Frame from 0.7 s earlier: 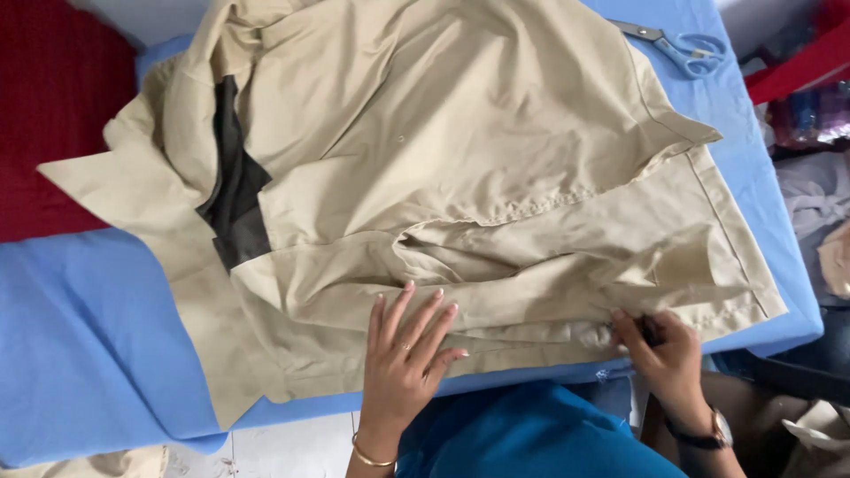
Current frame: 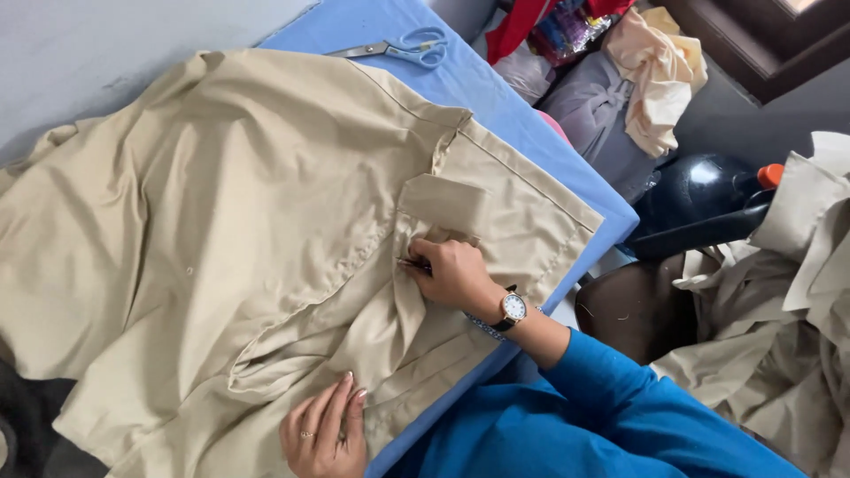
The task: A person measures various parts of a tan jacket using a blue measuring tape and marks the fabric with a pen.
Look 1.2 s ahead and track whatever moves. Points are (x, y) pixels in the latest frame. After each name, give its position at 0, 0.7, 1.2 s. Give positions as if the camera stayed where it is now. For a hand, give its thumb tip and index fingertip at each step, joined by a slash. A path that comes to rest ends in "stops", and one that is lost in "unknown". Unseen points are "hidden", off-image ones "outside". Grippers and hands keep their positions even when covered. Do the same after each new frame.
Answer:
tan jacket: (266, 266) (252, 311) (241, 323)
small black pen-like tool: (417, 264) (420, 266) (484, 252)
right hand: (408, 269)/(422, 266) (417, 277)/(422, 260) (466, 258)/(474, 278)

